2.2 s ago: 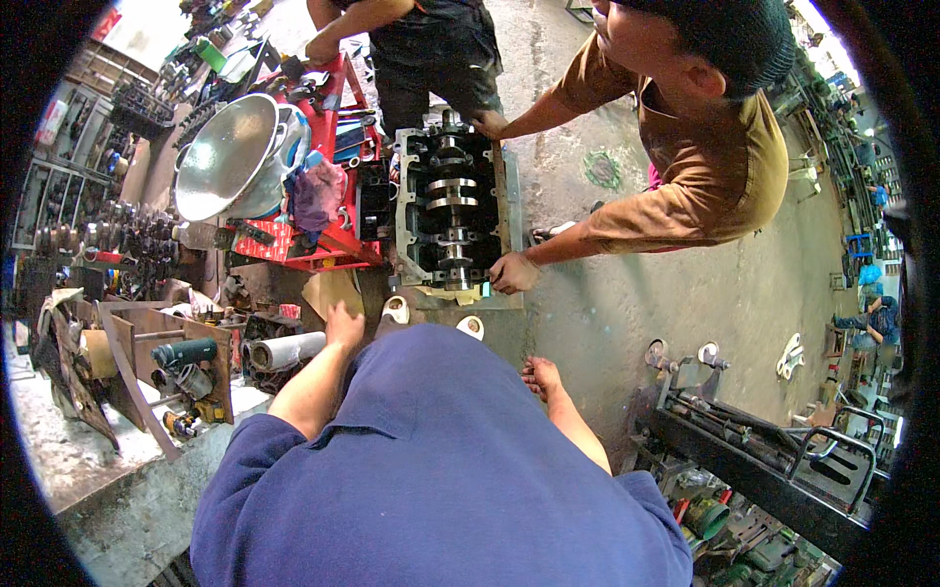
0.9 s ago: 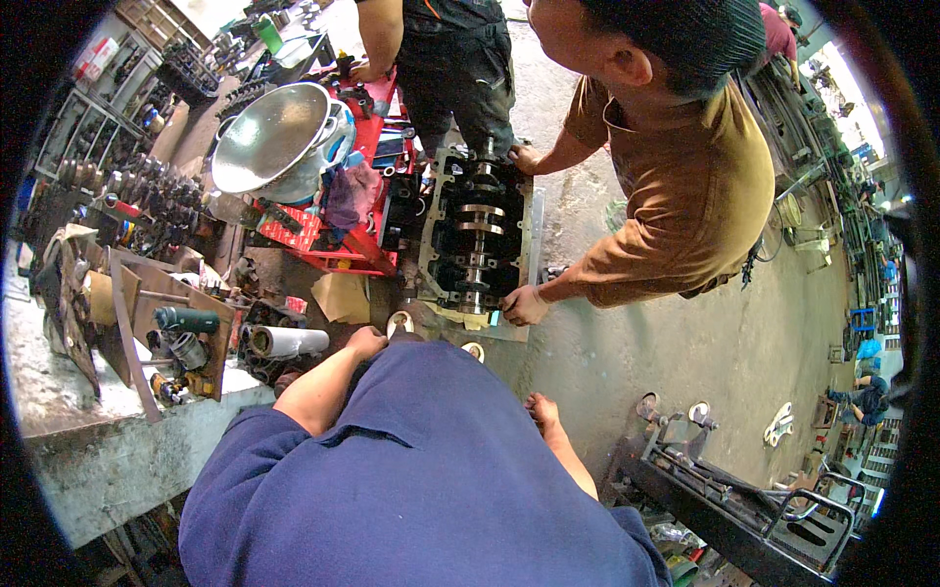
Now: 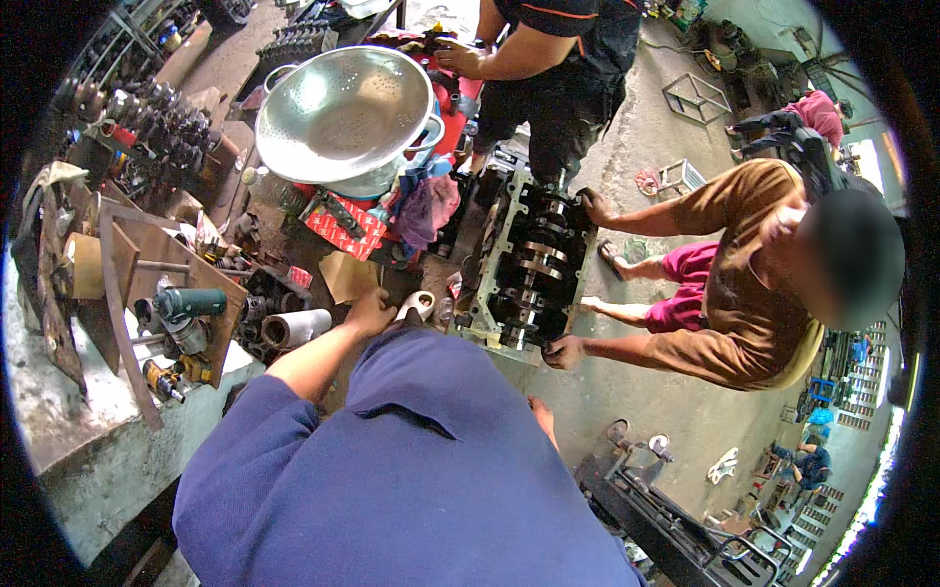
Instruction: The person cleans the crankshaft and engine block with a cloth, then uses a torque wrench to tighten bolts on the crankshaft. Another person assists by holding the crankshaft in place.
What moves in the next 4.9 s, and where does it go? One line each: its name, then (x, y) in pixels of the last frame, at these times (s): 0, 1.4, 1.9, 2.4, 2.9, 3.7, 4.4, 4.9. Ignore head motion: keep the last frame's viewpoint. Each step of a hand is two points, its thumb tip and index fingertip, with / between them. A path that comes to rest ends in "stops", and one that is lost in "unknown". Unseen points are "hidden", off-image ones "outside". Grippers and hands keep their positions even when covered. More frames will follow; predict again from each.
dark metal crankshaft bearing cap with bolts: (341, 216) (348, 228) (416, 258) (518, 381) (569, 442) (628, 507) (603, 463) (567, 429)
left hand: (392, 311)/(381, 294) (372, 243)/(337, 200) (452, 287)/(397, 213) (495, 383)/(525, 268) (526, 469)/(599, 341) (613, 500)/(666, 469) (598, 440)/(608, 438) (580, 419)/(550, 386)
right hand: (526, 399)/(525, 402) (534, 398)/(530, 403) (535, 382)/(533, 387) (536, 421)/(533, 425) (554, 409)/(548, 413) stops

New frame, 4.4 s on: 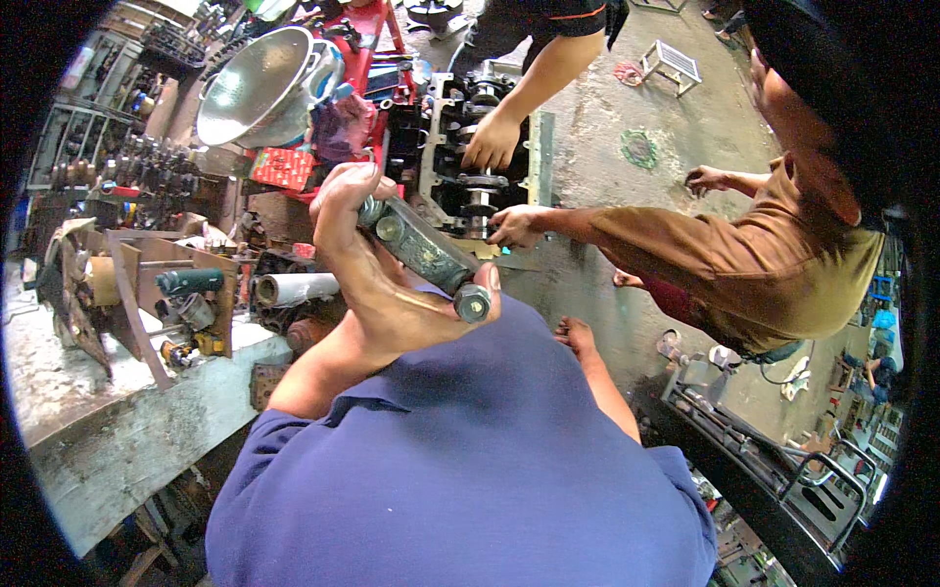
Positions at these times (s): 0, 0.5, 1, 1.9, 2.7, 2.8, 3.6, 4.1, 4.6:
dark metal crankshaft bearing cap with bolts: (423, 251) (370, 215) (400, 231) (455, 231) (478, 265) (477, 267) (468, 264) (473, 247) (477, 175)
left hand: (463, 247)/(365, 184) (419, 218)/(310, 161) (417, 218)/(376, 198) (470, 227)/(426, 216) (494, 262)/(451, 248) (493, 264)/(450, 251) (482, 260)/(442, 249) (491, 245)/(449, 230) (496, 177)/(452, 162)
right hand: (564, 316)/(559, 320) (566, 314)/(563, 321) (572, 345)/(569, 352) (658, 318)/(656, 325) (671, 321)/(670, 327) (672, 317)/(671, 324) (658, 295)/(657, 300) (656, 308)/(655, 313) (668, 295)/(666, 300)

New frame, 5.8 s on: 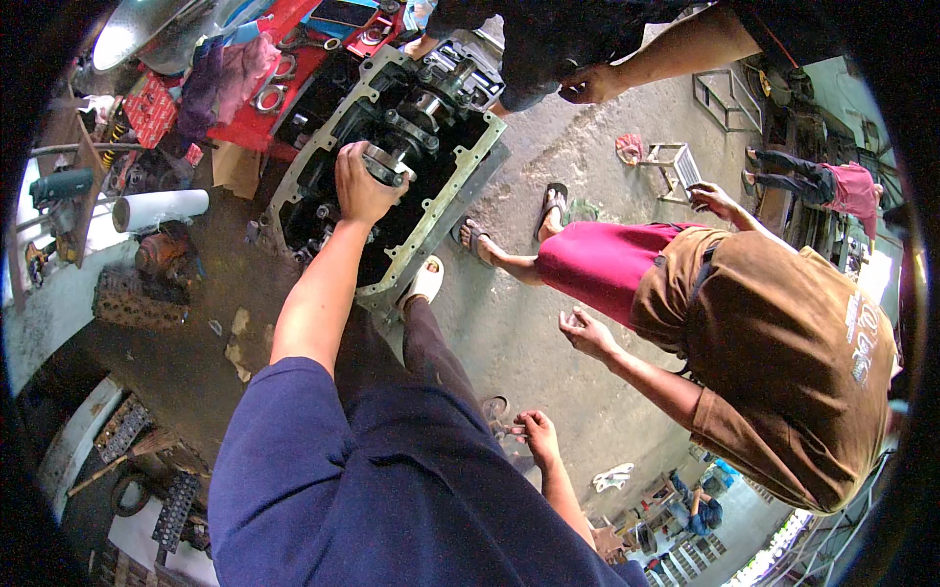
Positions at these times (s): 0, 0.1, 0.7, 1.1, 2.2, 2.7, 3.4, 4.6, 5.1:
yellow and black cordless impact wrench: (40, 260) (40, 260) (40, 260) (40, 260) (40, 260) (40, 260) (40, 260) (51, 238) (49, 261)
left hand: (404, 175)/(368, 140) (408, 176)/(369, 143) (361, 163)/(351, 155) (337, 186)/(335, 184) (338, 305)/(328, 265) (335, 295)/(339, 267) (323, 248)/(320, 226) (55, 233)/(53, 241) (57, 250)/(47, 275)
right hand: (522, 414)/(519, 415) (517, 418)/(514, 419) (504, 404)/(501, 407) (495, 405)/(493, 406) (486, 344)/(483, 346) (510, 343)/(507, 345) (486, 338)/(484, 342) (467, 392)/(471, 391) (408, 441)/(416, 443)

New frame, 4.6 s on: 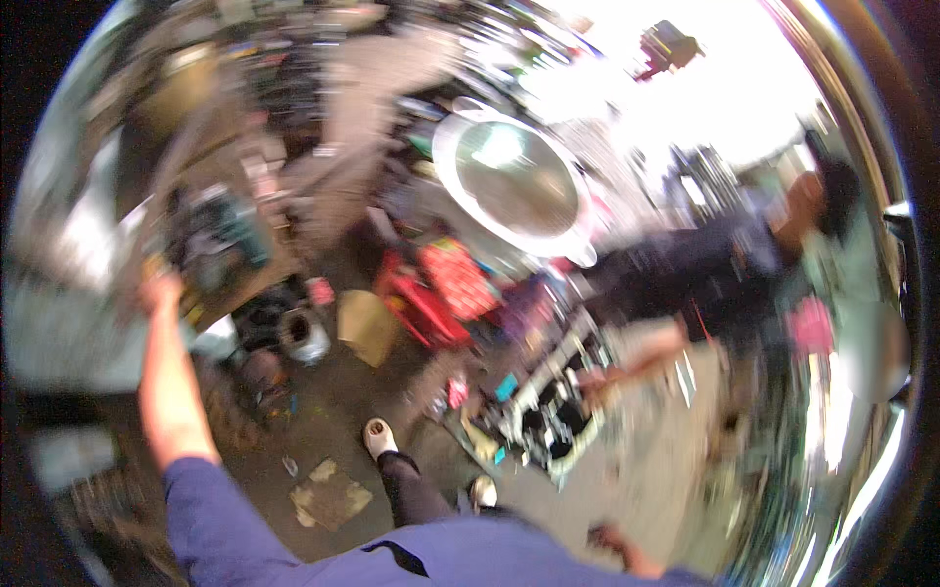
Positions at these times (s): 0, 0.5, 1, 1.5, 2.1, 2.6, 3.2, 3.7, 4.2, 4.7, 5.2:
yellow and black cordless impact wrench: (162, 270) (139, 291) (199, 412) (618, 542) (695, 475) (688, 432) (701, 401) (705, 384) (726, 389) (746, 408) (737, 451)
short steel socket: hidden hidden hidden hidden (576, 493) (574, 326) (547, 254) (547, 254) hidden hidden hidden
long dark steel socket: hidden hidden (574, 232) (574, 232) (574, 232) (574, 232) (574, 232) (575, 240) (697, 420) (744, 431) (722, 472)
left hand: (171, 272)/(158, 274) (158, 289)/(126, 302) (208, 422)/(165, 414) (614, 564)/(624, 536) (572, 479)/(573, 479) (579, 329)/(565, 326) (549, 250)/(535, 244) (581, 234)/(569, 233) (698, 421)/(691, 407) (741, 427)/(734, 428) (719, 461)/(713, 470)
right hand: (586, 528)/(584, 529) (564, 559)/(562, 563) (558, 533)/(557, 537) (608, 559)/(598, 535) (684, 487)/(683, 473) (683, 449)/(677, 438) (606, 306)/(600, 310) (580, 297)/(578, 310) (720, 394)/(710, 391) (740, 407)/(731, 407) (726, 451)/(721, 446)

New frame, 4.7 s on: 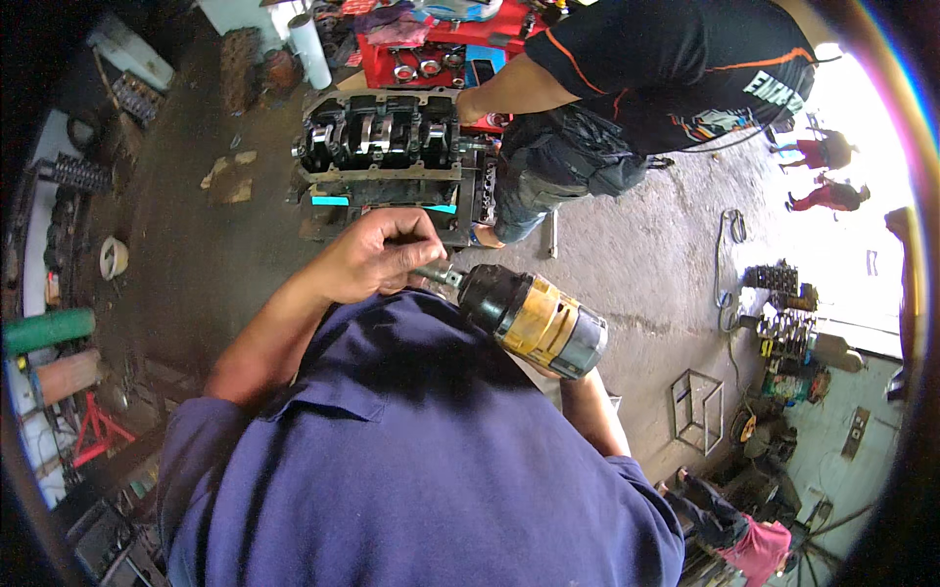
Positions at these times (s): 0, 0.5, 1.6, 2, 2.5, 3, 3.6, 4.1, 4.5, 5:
yellow and black cordless impact wrench: (535, 321) (409, 339) (365, 271) (423, 279) (456, 260) (463, 264) (406, 175) (374, 119) (384, 116) (378, 109)
long dark steel socket: (438, 273) (307, 264) (304, 173) (356, 174) (391, 168) (393, 166) (354, 163) hidden hidden hidden
left hand: (439, 251)/(435, 260) (330, 244)/(319, 265) (311, 136)/(312, 149) (354, 130)/(356, 145) (389, 118)/(385, 128) (382, 137)/(388, 145) (358, 158)/(373, 159) (350, 121)/(366, 107) (364, 130)/(381, 116) (357, 122)/(378, 108)
right hand: (530, 317)/(507, 286) (398, 323)/(393, 281) (358, 267)/(373, 223) (413, 263)/(425, 224) (445, 279)/(449, 187) (453, 280)/(452, 185) (390, 196)/(389, 159) (358, 136)/(368, 121) (366, 128)/(372, 119) (358, 122)/(364, 113)

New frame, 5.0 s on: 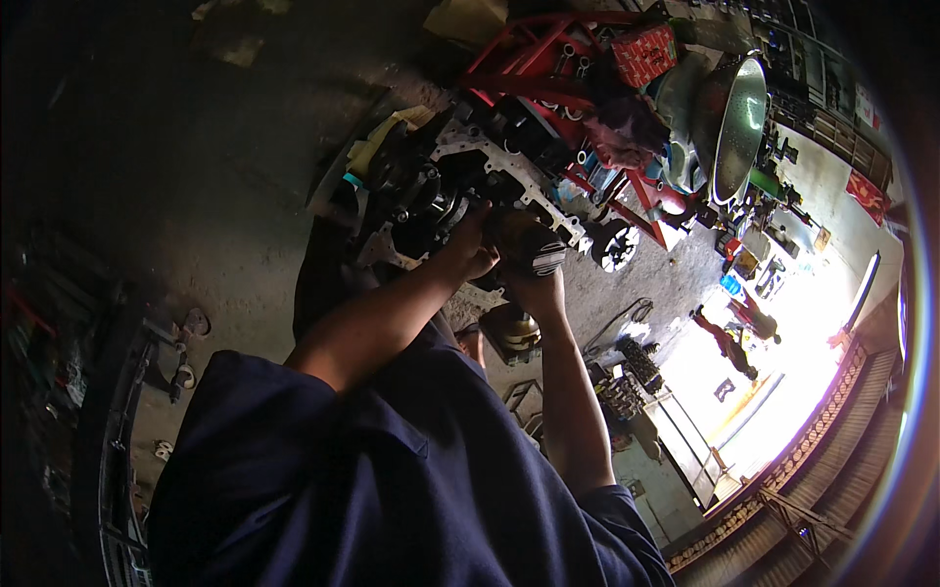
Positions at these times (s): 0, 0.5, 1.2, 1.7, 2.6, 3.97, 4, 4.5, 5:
yellow and black cordless impact wrench: (524, 244) (521, 237) (520, 239) (533, 243) (542, 257) (486, 361) (488, 365) (519, 421) (465, 400)
long dark steel socket: hidden hidden hidden hidden hidden (460, 301) (462, 308) (486, 290) (524, 260)
left hand: (485, 199)/(518, 211) (485, 199)/(511, 201) (482, 199)/(505, 202) (509, 232)/(508, 223) (498, 206)/(504, 216) (468, 270)/(468, 295) (473, 277)/(473, 300) (507, 273)/(497, 285) (520, 272)/(518, 263)
right hand: (501, 262)/(509, 237) (506, 263)/(515, 234) (502, 261)/(515, 235) (505, 263)/(517, 231) (511, 274)/(514, 257) (494, 403)/(508, 380) (495, 407)/(510, 383) (506, 429)/(518, 416) (455, 404)/(461, 397)

